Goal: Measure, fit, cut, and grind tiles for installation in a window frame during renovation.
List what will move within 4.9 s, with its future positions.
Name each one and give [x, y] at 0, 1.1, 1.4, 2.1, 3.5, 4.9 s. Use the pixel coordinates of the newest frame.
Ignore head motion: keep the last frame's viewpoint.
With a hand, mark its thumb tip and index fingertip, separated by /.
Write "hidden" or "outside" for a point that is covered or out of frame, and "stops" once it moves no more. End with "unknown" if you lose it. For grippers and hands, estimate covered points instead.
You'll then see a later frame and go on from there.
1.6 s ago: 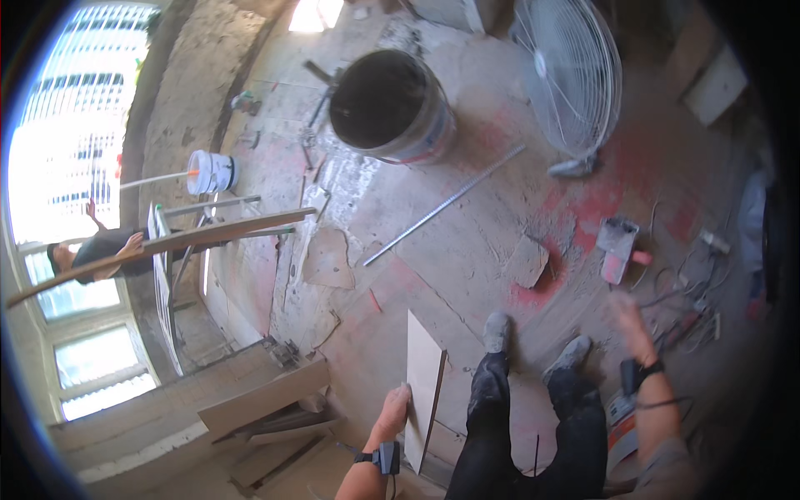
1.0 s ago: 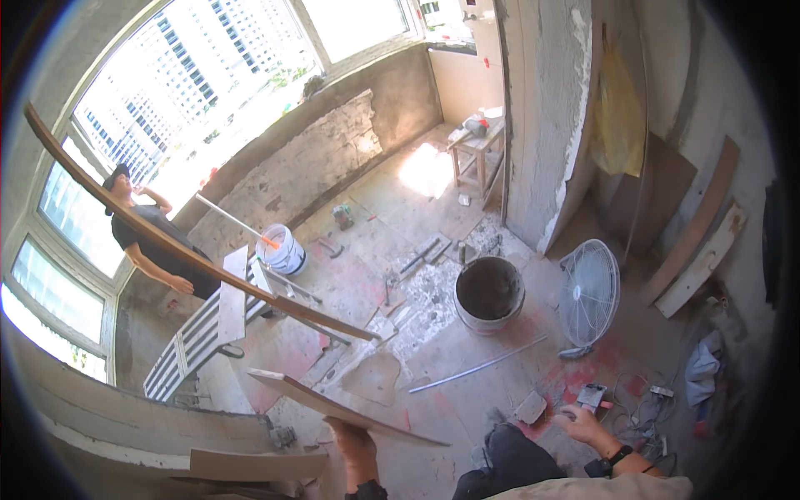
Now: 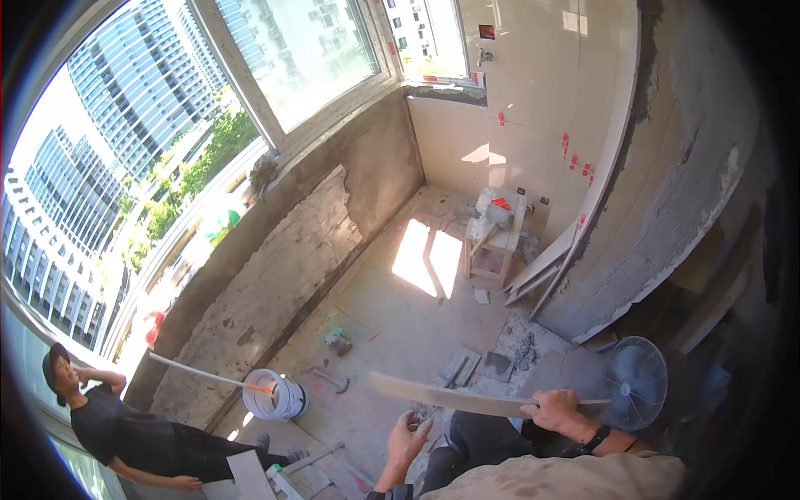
long beige tile strip: [481, 403] [423, 154] [422, 106] [430, 89] [447, 106] [447, 107]
left hand: [430, 418]/[411, 409] [406, 141]/[407, 153] [417, 97]/[415, 105] [420, 83]/[421, 84] [435, 93]/[436, 97] [432, 95]/[433, 105]
right hand: [522, 407]/[537, 402] [450, 160]/[455, 159] [446, 118]/[451, 118] [456, 98]/[458, 95] [472, 110]/[476, 107] [466, 109]/[471, 106]

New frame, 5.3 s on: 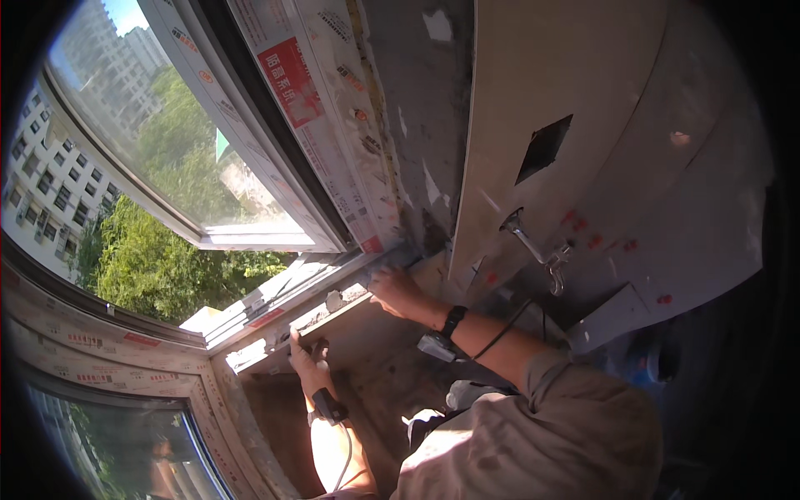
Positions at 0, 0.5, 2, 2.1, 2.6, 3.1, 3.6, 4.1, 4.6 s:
long beige tile strip: [340, 322] [344, 319] [335, 314] [332, 313] [329, 320] [314, 312] [323, 302] [329, 307] [335, 303]
left hand: [292, 326]/[297, 329] [300, 321]/[303, 330] [273, 341]/[289, 344] [276, 341]/[291, 345] [289, 335]/[295, 342] [328, 318]/[303, 311] [327, 314]/[302, 307] [318, 314]/[295, 306] [320, 315]/[296, 309]
right hand: [375, 298]/[377, 289] [382, 292]/[386, 286] [403, 267]/[402, 262] [402, 268]/[403, 262] [395, 274]/[399, 265] [372, 267]/[383, 253] [368, 263]/[377, 247] [361, 279]/[365, 267] [364, 285]/[352, 273]

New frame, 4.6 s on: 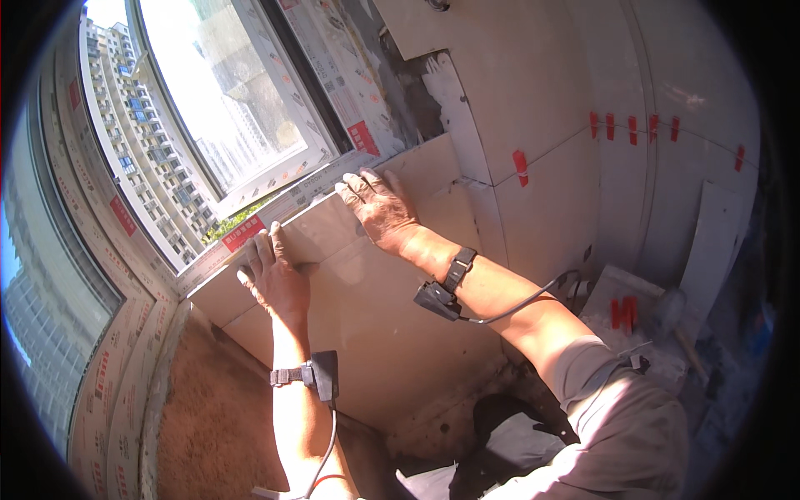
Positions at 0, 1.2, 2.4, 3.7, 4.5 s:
long beige tile strip: [325, 230] [326, 225] [320, 233] [315, 237] [309, 246]
left hand: [310, 260]/[275, 221] [316, 263]/[277, 222] [322, 258]/[282, 217] [318, 259]/[281, 221] [327, 331]/[284, 324]
right hand: [361, 206]/[343, 182] [370, 197]/[346, 180] [383, 210]/[354, 175] [369, 197]/[351, 175] [369, 205]/[363, 190]

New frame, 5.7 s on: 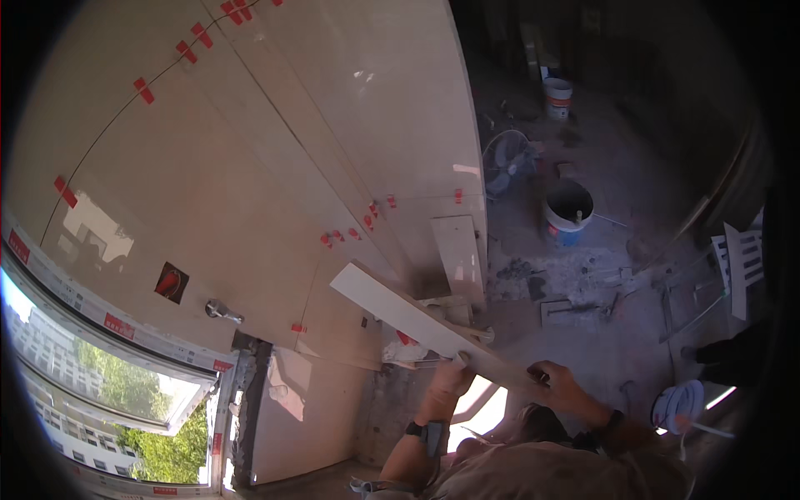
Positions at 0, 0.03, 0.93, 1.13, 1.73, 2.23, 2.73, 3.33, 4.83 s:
long beige tile strip: [438, 334] [455, 323] [656, 247] [650, 212] [628, 156] [625, 123] [596, 108] [593, 146] [591, 148]
red-handled electric tile cutter: hidden hidden [541, 151] [541, 151] [541, 151] [541, 151] [541, 151] [541, 151] [557, 140]
left hand: [459, 352]/[466, 336] [473, 342]/[482, 326] [616, 218]/[627, 225] [612, 199]/[624, 207] [593, 163]/[601, 168] [619, 130]/[621, 140] [597, 116]/[604, 123] [594, 141]/[600, 149] [599, 134]/[601, 142]
right hand: [522, 387]/[529, 372] [538, 383]/[545, 369] [694, 273]/[692, 266] [686, 215]/[686, 210] [662, 139]/[664, 143] [635, 111]/[636, 119] [606, 96]/[606, 102] [589, 107]/[591, 111] [552, 137]/[553, 144]

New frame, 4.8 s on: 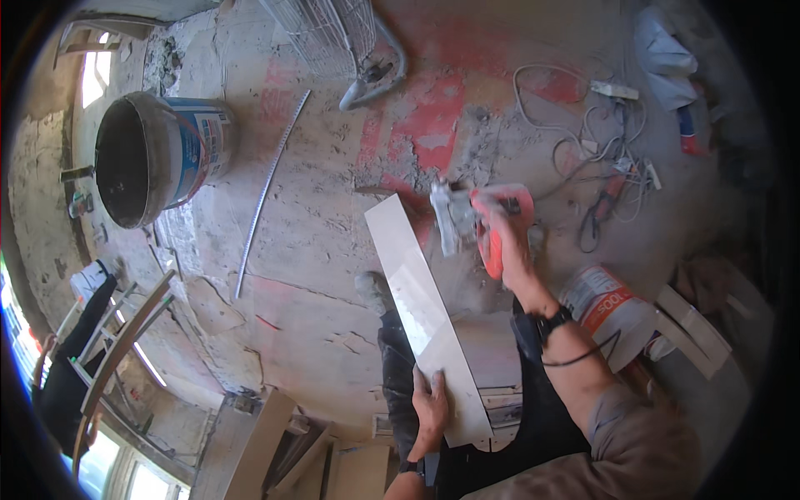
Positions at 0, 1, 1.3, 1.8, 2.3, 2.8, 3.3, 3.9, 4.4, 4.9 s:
long beige tile strip: [425, 319] [445, 307] stops
red-handled electric tile cutter: [478, 219] [482, 299] [477, 283] [479, 283] [473, 277] [468, 263] [464, 256] [457, 245] [454, 237] [448, 226]
left hand: [439, 369]/[424, 358] [454, 360]/[444, 355] [457, 360]/[447, 355] [457, 362]/[446, 356] [455, 362]/[443, 357] [456, 363]/[445, 358] [455, 365]/[444, 359] stops
right hand: [496, 201]/[480, 197] [511, 288]/[495, 276] [505, 272]/[489, 261] [509, 269]/[490, 262] [503, 264]/[484, 255] [496, 247]/[477, 240] [493, 242]/[476, 236] [485, 226]/[468, 229] [482, 220]/[465, 222] [474, 206]/[458, 205]

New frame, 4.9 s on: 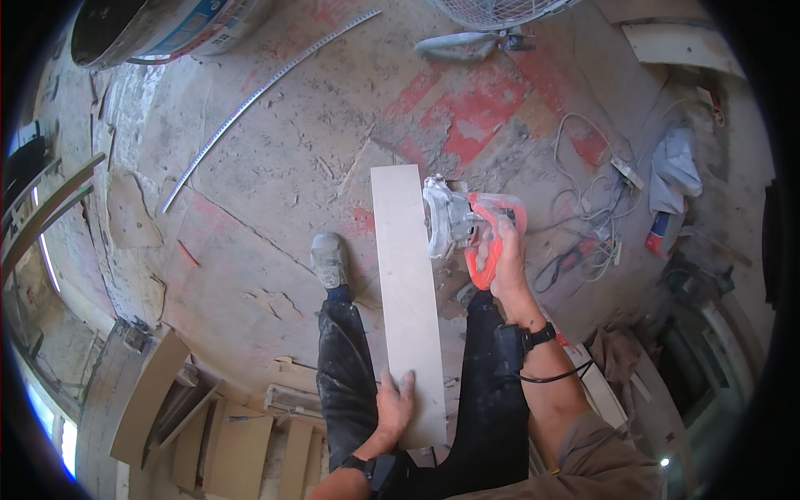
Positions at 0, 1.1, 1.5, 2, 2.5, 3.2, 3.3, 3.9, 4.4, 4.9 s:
long beige tile strip: [410, 304] [408, 304] [407, 306] [391, 306] [385, 313] [379, 321] [361, 296] [366, 214] [385, 213] [390, 212]
red-handled electric tile cutter: [470, 222] [463, 184] [465, 182] [472, 199] [489, 258] [487, 280] [498, 273] [500, 295] [480, 279] [479, 281]
left hand: [409, 371]/[390, 358] [405, 377]/[393, 370] [404, 377]/[391, 366] [387, 371]/[396, 366] [384, 358]/[403, 363] [372, 356]/[392, 355] [363, 342]/[374, 332] [364, 260]/[366, 264] [385, 261]/[382, 268] [391, 262]/[388, 270]
right hand: [505, 215]/[481, 206] [493, 165]/[472, 167] [495, 163]/[475, 168] [517, 185]/[492, 188] [535, 251]/[512, 248] [541, 268]/[518, 265] [549, 266]/[528, 264] [543, 301]/[515, 284] [519, 278]/[494, 268] [518, 283]/[494, 271]

